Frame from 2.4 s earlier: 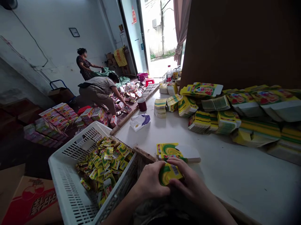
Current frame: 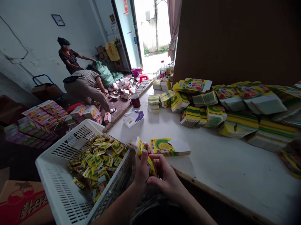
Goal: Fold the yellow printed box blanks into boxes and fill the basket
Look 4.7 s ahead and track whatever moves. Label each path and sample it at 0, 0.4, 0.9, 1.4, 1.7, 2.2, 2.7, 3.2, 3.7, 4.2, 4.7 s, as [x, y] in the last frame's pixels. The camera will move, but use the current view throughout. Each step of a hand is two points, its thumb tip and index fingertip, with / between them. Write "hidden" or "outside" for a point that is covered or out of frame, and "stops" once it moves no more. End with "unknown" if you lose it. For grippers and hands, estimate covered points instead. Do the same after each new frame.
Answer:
yellow printed box blank: [147, 159] [153, 155] [162, 150] [159, 161] [161, 158] [164, 162] [161, 163] [161, 164] [162, 164] stops
left hand: [144, 148]/[152, 150] [147, 150]/[150, 144] [138, 149]/[134, 140] [171, 181]/[167, 154] [172, 174]/[158, 148] [169, 174]/[162, 155] [170, 175]/[161, 152] [169, 173]/[161, 152] [170, 173]/[160, 151] [169, 174]/[161, 153] [170, 176]/[160, 152]
right hand: [145, 180]/[149, 159] [155, 167]/[154, 156] [171, 155]/[167, 157] [158, 172]/[152, 169] [168, 157]/[167, 139] [167, 157]/[156, 147] [165, 165]/[154, 156] [163, 168]/[155, 157] [165, 168]/[156, 158] [163, 174]/[157, 166] [165, 173]/[162, 170]

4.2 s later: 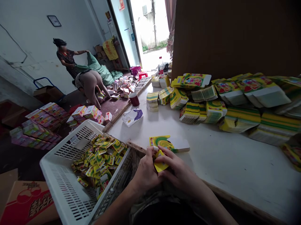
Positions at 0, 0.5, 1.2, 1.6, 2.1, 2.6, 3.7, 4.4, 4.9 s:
yellow printed box blank: [166, 142] [166, 142] [166, 142] [166, 142] [166, 142] [163, 143] [147, 151] [155, 157] [165, 156]
left hand: [167, 172]/[159, 151] [168, 173]/[158, 150] [164, 168]/[159, 150] [164, 167]/[156, 149] [160, 163]/[154, 148] [136, 153]/[127, 143] [149, 150]/[152, 147] [139, 149]/[141, 133] [168, 173]/[160, 148]
right hand: [161, 171]/[154, 164] [163, 170]/[159, 168] [162, 166]/[159, 161] [161, 164]/[163, 149] [162, 156]/[158, 142] [172, 149]/[168, 141] [152, 162]/[151, 152] [164, 159]/[158, 156] [171, 151]/[168, 140]

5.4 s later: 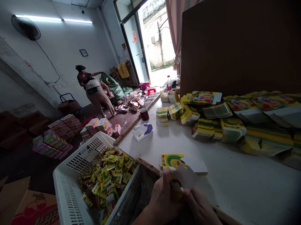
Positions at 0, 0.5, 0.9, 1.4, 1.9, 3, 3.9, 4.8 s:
yellow printed box blank: [179, 183] [174, 182] [170, 184] [169, 189] hidden hidden hidden hidden
yellow printed box blank: [177, 161] [177, 161] [177, 161] [177, 161] [175, 162] [174, 161] [165, 176] [172, 187]
left hand: [187, 199]/[175, 173] [175, 193]/[171, 174] [173, 199]/[170, 178] [168, 197]/[167, 179] [142, 175]/[134, 162] [176, 196]/[175, 183] unknown
right hand: [182, 185]/[170, 169] [179, 183]/[175, 163] [179, 193]/[173, 188] [175, 179]/[170, 164] [187, 169]/[181, 158] [187, 169]/[185, 165] [166, 192]/[172, 191] [174, 187]/[171, 185]

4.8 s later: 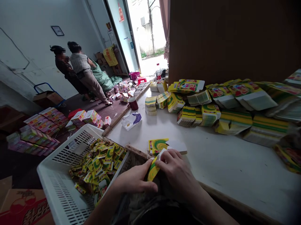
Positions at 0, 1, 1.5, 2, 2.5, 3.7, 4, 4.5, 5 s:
yellow printed box blank: [156, 166] [163, 164] [163, 164] [160, 168] [159, 169] [156, 162] [160, 158] [157, 159] [145, 159]
left hand: [157, 189]/[159, 161] [162, 176]/[160, 157] [163, 178]/[160, 159] [167, 177]/[157, 151] [165, 177]/[159, 151] [161, 167]/[160, 154] [160, 167]/[156, 149] [158, 169]/[156, 152] [143, 163]/[140, 149]
right hand: [158, 166]/[155, 165] [161, 157]/[153, 152] [162, 164]/[153, 148] [158, 167]/[151, 150] [155, 177]/[150, 151] [161, 166]/[153, 153] [165, 160]/[161, 146] [163, 165]/[157, 161] [159, 160]/[160, 142]

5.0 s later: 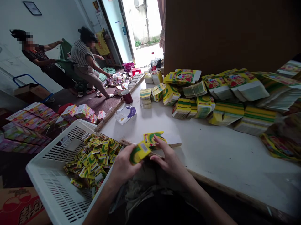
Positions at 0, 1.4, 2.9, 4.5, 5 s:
yellow printed box blank: [159, 138] [146, 146] [154, 156] hidden hidden
yellow printed box blank: hidden [160, 138] [160, 138] [135, 152] [144, 152]
right hand: [154, 153]/[155, 135] [148, 156]/[148, 151] [158, 157]/[150, 142] [146, 166]/[146, 144] [148, 159]/[148, 156]

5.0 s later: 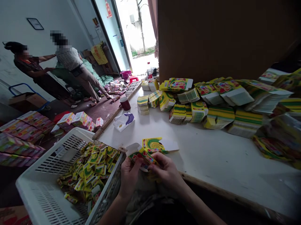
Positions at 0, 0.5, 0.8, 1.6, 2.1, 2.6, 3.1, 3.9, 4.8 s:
yellow printed box blank: [142, 159] [149, 155] [152, 157] [154, 161] [157, 163] [155, 165] [151, 168] stops
left hand: [142, 158]/[141, 156] [150, 176]/[143, 148] [155, 169]/[146, 152] [155, 171]/[146, 151] [155, 174]/[154, 154] [159, 175]/[151, 152] [160, 174]/[149, 152] [157, 175]/[149, 154] [156, 176]/[152, 153]
right hand: [147, 166]/[147, 162] [148, 169]/[140, 163] [161, 152]/[165, 134] [158, 157]/[147, 149] [158, 154]/[150, 144] [160, 163]/[151, 144] [153, 168]/[142, 156] [155, 170]/[149, 167] [154, 171]/[150, 172]

